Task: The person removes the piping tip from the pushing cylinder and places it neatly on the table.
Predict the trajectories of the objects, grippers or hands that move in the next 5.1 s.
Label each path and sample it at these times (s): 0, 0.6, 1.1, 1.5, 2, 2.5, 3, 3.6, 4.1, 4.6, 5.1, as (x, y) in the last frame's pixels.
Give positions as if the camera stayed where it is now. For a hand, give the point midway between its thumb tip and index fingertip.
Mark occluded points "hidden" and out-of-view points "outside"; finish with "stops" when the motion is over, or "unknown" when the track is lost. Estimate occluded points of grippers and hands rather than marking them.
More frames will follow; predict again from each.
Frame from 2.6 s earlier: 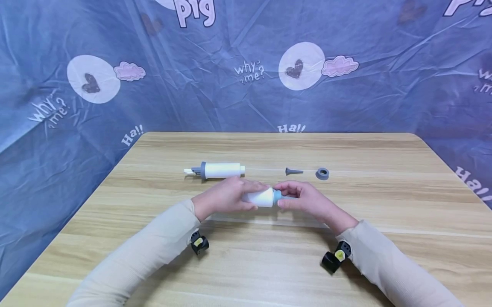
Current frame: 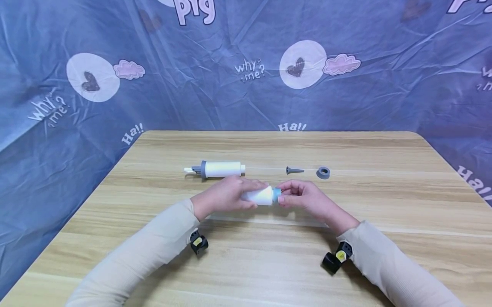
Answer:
white piping cylinder with blue plunger end: (256, 196) (257, 197) (255, 197) (255, 197) (255, 197) (256, 198) (255, 198) (241, 198) (230, 197) (227, 197) (226, 197)
left hand: (266, 198) (267, 199) (266, 199) (266, 199) (266, 199) (267, 199) (267, 199) (252, 198) (241, 198) (237, 197) (236, 197)

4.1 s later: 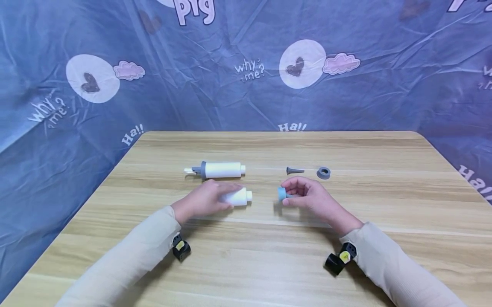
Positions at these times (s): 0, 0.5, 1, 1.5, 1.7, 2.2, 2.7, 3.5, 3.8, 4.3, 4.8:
white piping cylinder with blue plunger end: (231, 198) (227, 198) (226, 198) (214, 198) stops
light blue screw ring: (282, 194) (282, 193) (283, 193) (284, 193) (284, 191) (283, 191) (281, 190) (283, 190) (282, 187) (274, 182) (271, 183)
light blue piping tip: (292, 196) (292, 195) (291, 196) (292, 194) (291, 193) (290, 193) (289, 191) (290, 191) (290, 191) (286, 188) (282, 187)
left hand: (242, 198) (237, 197) (236, 197) (241, 198) (249, 193) (270, 189) (278, 187) (285, 190) (286, 188) (277, 183) (275, 183)

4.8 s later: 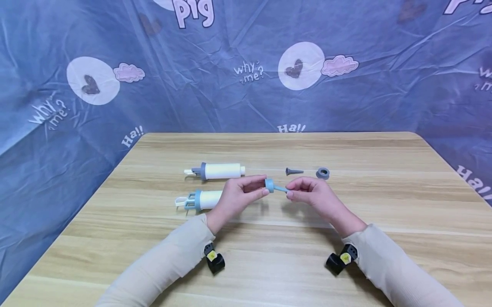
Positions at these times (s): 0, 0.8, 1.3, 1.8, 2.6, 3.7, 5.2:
light blue screw ring: (269, 185) (271, 193) (277, 193) (278, 192) (276, 188) (298, 188) (331, 194)
light blue piping tip: (281, 188) (280, 192) (270, 193) (269, 192) (268, 188) (278, 189) (305, 194)
left hand: (273, 185) (274, 193) (280, 193) (281, 192) (279, 187) (286, 189) (315, 195)
right hand: (292, 192) (289, 193) (287, 195) (288, 194) (282, 189) (302, 188) (336, 193)

